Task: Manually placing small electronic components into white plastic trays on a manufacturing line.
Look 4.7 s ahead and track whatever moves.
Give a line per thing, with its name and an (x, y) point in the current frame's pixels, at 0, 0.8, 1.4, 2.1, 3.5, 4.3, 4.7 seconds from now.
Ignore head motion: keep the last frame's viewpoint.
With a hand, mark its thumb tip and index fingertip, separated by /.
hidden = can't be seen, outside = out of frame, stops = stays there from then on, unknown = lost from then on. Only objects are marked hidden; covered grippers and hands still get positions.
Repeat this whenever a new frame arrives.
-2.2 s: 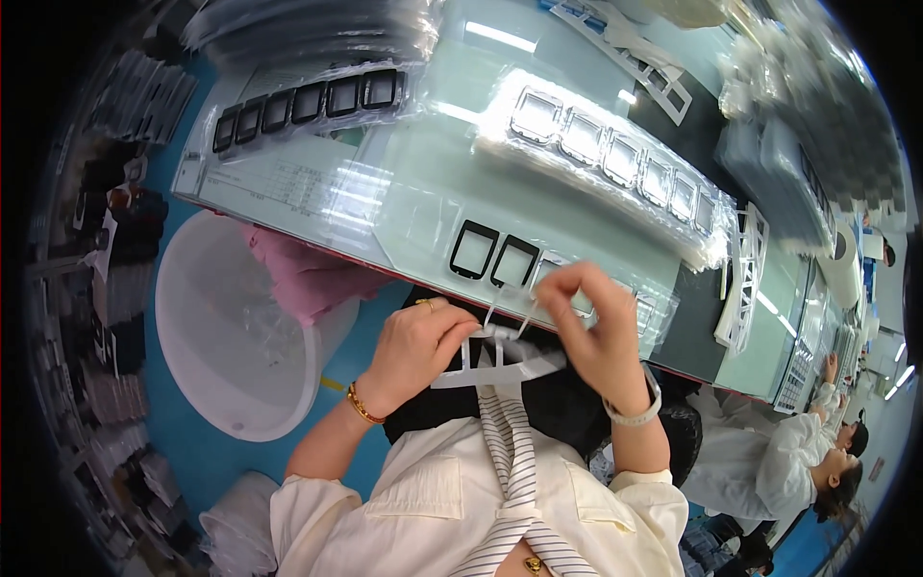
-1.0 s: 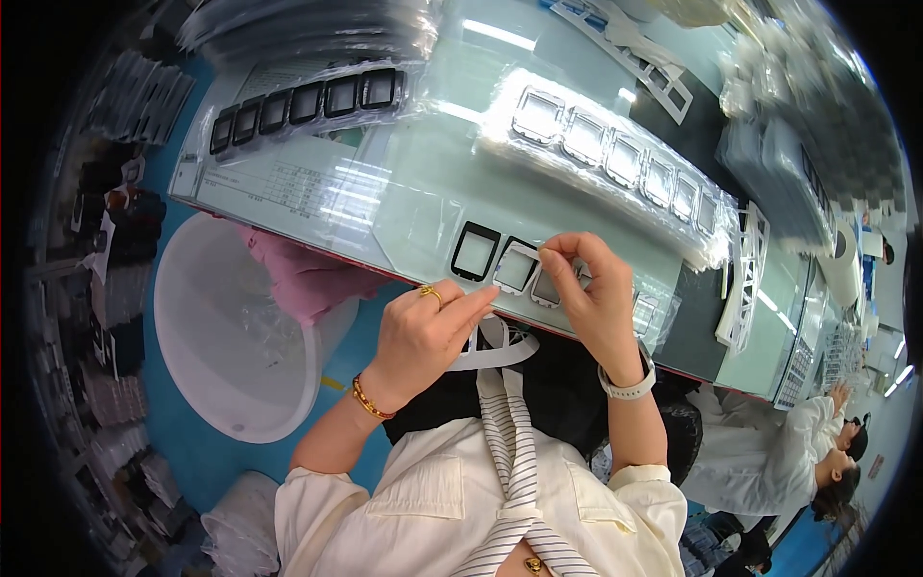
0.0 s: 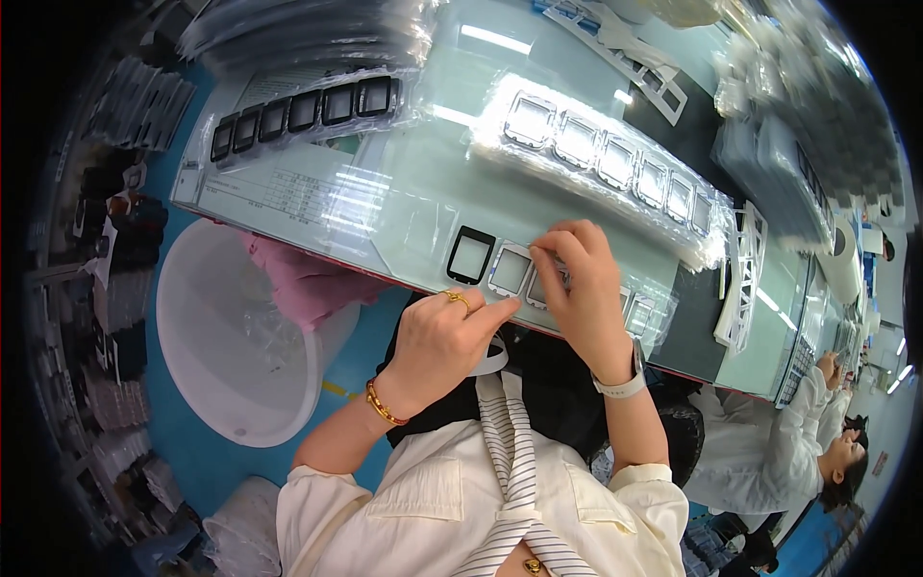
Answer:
white die-cut backing strip: (487, 358) (486, 375) (478, 366) (453, 363) (458, 364) (460, 363) (469, 360)
white adhesive frame: hidden (485, 359) (476, 358) (474, 257) stops
left hand: (500, 317)/(514, 302) (504, 352)/(495, 301) (479, 350)/(466, 344) (461, 313)/(451, 305) (470, 307)/(479, 289) (467, 304)/(477, 290) (471, 314)/(481, 297)
right hand: (539, 254)/(541, 247) (522, 359)/(509, 327) (503, 337)/(500, 328) (509, 241)/(513, 240) (506, 240)/(510, 236) (513, 249)/(501, 237) (538, 274)/(507, 251)

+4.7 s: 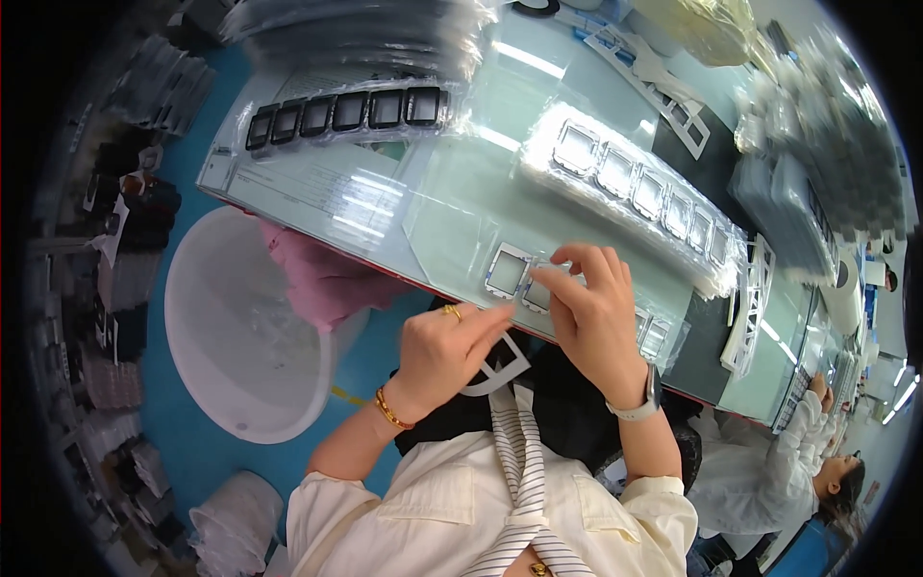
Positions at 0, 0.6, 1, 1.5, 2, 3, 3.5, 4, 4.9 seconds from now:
clear sheet of six white-covered frames: (575, 307) (575, 307) (575, 307) (575, 307) (575, 307) (575, 307) (581, 305) (655, 238) (636, 191)
transparent cover film: hidden hidden hidden (483, 248) (610, 282) (584, 297) (580, 299) (648, 231) (626, 184)
left hand: (500, 326)/(512, 311) (347, 248)/(342, 242) (257, 193)/(246, 189) (400, 204)/(389, 196) (449, 249)/(460, 225) (567, 310)/(583, 251) (492, 281)/(466, 193) (503, 197)/(489, 194) (506, 120)/(493, 134)
right hand: (565, 293)/(540, 269) (663, 429)/(671, 418) (654, 451)/(667, 434) (626, 323)/(629, 285) (758, 306)/(768, 300) (592, 326)/(617, 276) (658, 334)/(674, 338) (745, 293)/(741, 305) (714, 237)/(707, 249)

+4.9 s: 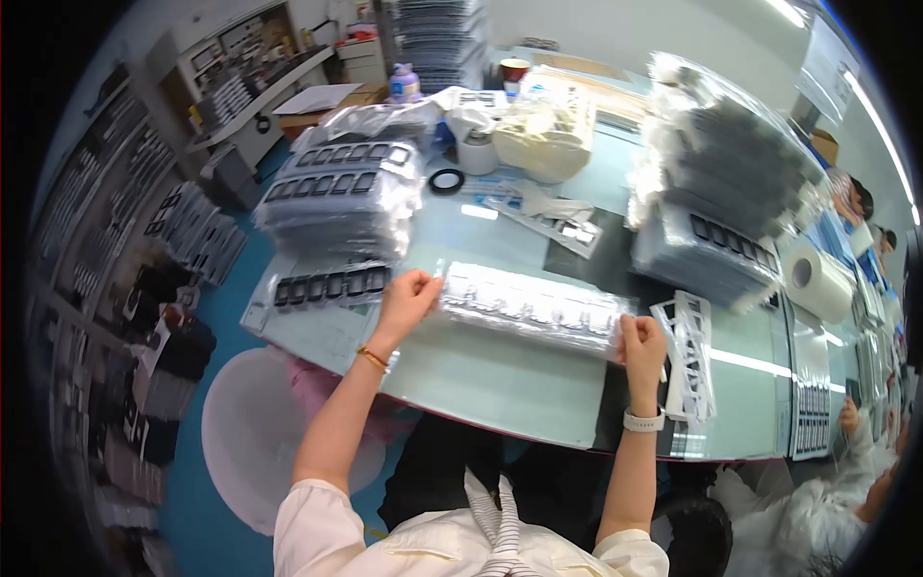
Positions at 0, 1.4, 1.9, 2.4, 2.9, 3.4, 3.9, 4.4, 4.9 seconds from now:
clear sheet of six black frames: (326, 287) (418, 361) (465, 382) (464, 381) (474, 383) (486, 381) (486, 381) (492, 383) (511, 396)
thin stack of black frame sheets: hidden (330, 286) (334, 288) (333, 287) (356, 300) stops
transparent cover film: hidden hidden hidden hidden hidden (481, 383) (483, 383) (492, 382) (507, 393)
left hand: (440, 279)/(434, 291) (477, 376)/(483, 357) (378, 301)/(360, 260) (378, 303)/(361, 268) (399, 280)/(389, 264) (535, 434)/(549, 424) (549, 436)/(555, 430) (549, 418)/(552, 413) (563, 406)/(563, 404)
right hand: (625, 316)/(624, 329) (541, 408)/(543, 407) (542, 410)/(547, 415) (542, 408)/(547, 412) (552, 412)/(560, 417) (580, 431)/(578, 430) (567, 439)/(571, 436) (574, 439)/(579, 436) (599, 418)/(608, 419)

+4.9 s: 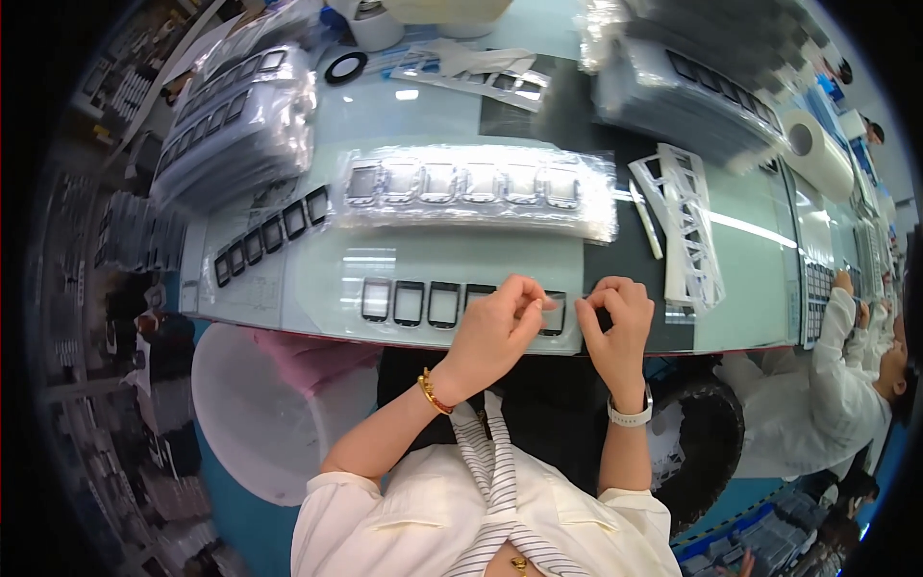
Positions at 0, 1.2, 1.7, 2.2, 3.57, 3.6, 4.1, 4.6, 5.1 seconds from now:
white die-cut backing strip: (691, 226) (691, 226) (699, 207) (536, 257) (479, 415) (480, 414) (489, 385) stops
white adhesive frame: hidden hidden hidden hidden (561, 348) (562, 323) (551, 314) stops
left hand: (532, 303)/(533, 300) (172, 336)/(177, 320) (176, 315)/(180, 296) (257, 285)/(270, 248) (504, 370)/(491, 371) (510, 372)/(500, 370) (529, 361)/(539, 343) (526, 358)/(537, 341) (521, 355)/(537, 339)
right hand: (581, 310)/(593, 310) (628, 290)/(636, 287) (703, 259)/(711, 253) (688, 303)/(687, 285) (589, 335)/(593, 335) (587, 324)/(591, 323) (572, 297)/(576, 295) stops

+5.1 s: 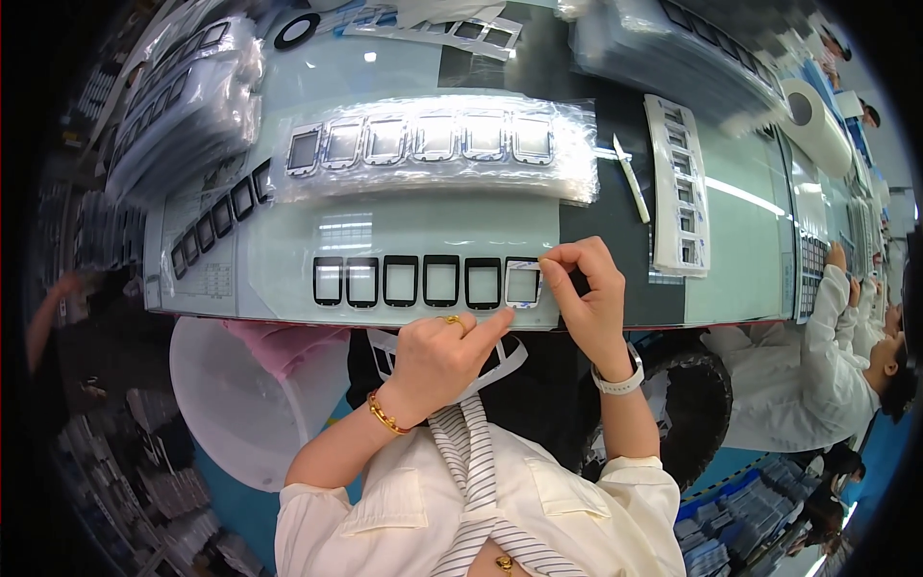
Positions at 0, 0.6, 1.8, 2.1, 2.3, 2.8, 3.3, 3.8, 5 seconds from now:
white die-cut backing strip: (451, 369) (468, 370) (481, 392) (466, 388) (457, 390) (446, 382) (446, 375) stops
white adhesive frame: hidden hidden hidden (504, 366) (501, 370) (490, 280) (484, 284) stops
left hand: (492, 332)/(508, 313) (507, 334)/(530, 317) (513, 368)/(511, 322) (478, 361)/(476, 349) (473, 358)/(470, 352) (470, 342)/(470, 332) (473, 336)/(471, 321) (473, 336)/(475, 315) (494, 337)/(495, 316)
right hand: (546, 263)/(549, 260) (546, 264)/(548, 261) (541, 356)/(532, 342) (541, 340)/(534, 331) (521, 351)/(516, 342) (517, 260)/(522, 257) (510, 261)/(514, 259) (509, 262)/(513, 259) (525, 267)/(509, 252)

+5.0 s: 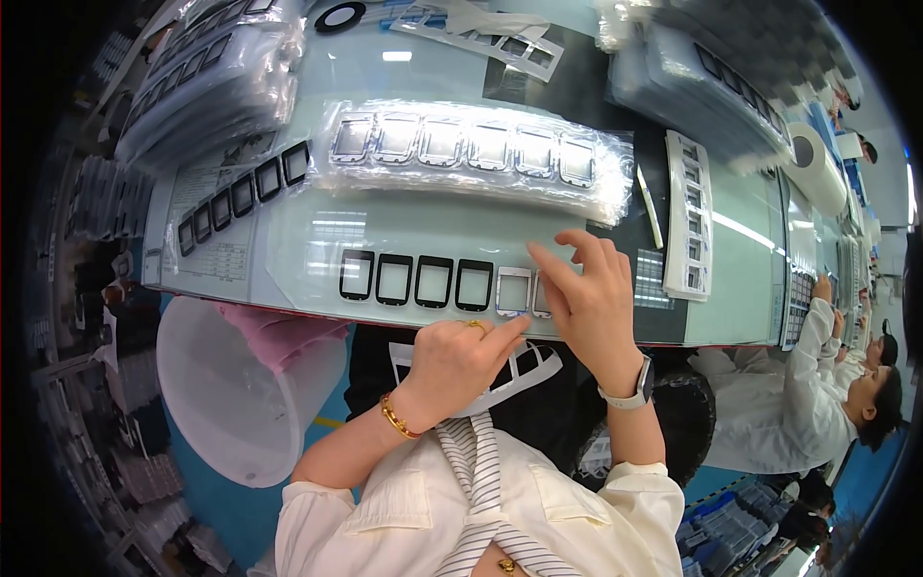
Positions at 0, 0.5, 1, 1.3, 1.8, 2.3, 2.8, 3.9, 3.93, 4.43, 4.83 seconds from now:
white die-cut backing strip: (480, 379) (483, 377) (496, 395) (479, 396) (444, 401) (457, 377) (457, 377) (457, 376) (456, 376) (459, 377) (460, 386)
white adhesive frame: hidden hidden hidden hidden (491, 399) (480, 289) (477, 289) stops
left hand: (516, 344)/(520, 324) (513, 340)/(524, 321) (518, 363)/(528, 331) (485, 379)/(490, 353) (451, 357)/(446, 355) (461, 341)/(460, 328) (462, 337)/(464, 321) (477, 334)/(485, 317) (477, 333)/(486, 316) (478, 330)/(487, 316) (481, 341)/(482, 313)
right hand: (552, 279)/(541, 264) (596, 303)/(577, 285) (556, 361)/(546, 342) (541, 374)/(536, 366) (503, 366)/(500, 362) (506, 269)/(508, 265) (502, 268)/(505, 264) (502, 271)/(505, 265) (502, 271)/(505, 265) (501, 268)/(501, 258) (512, 329)/(497, 287)

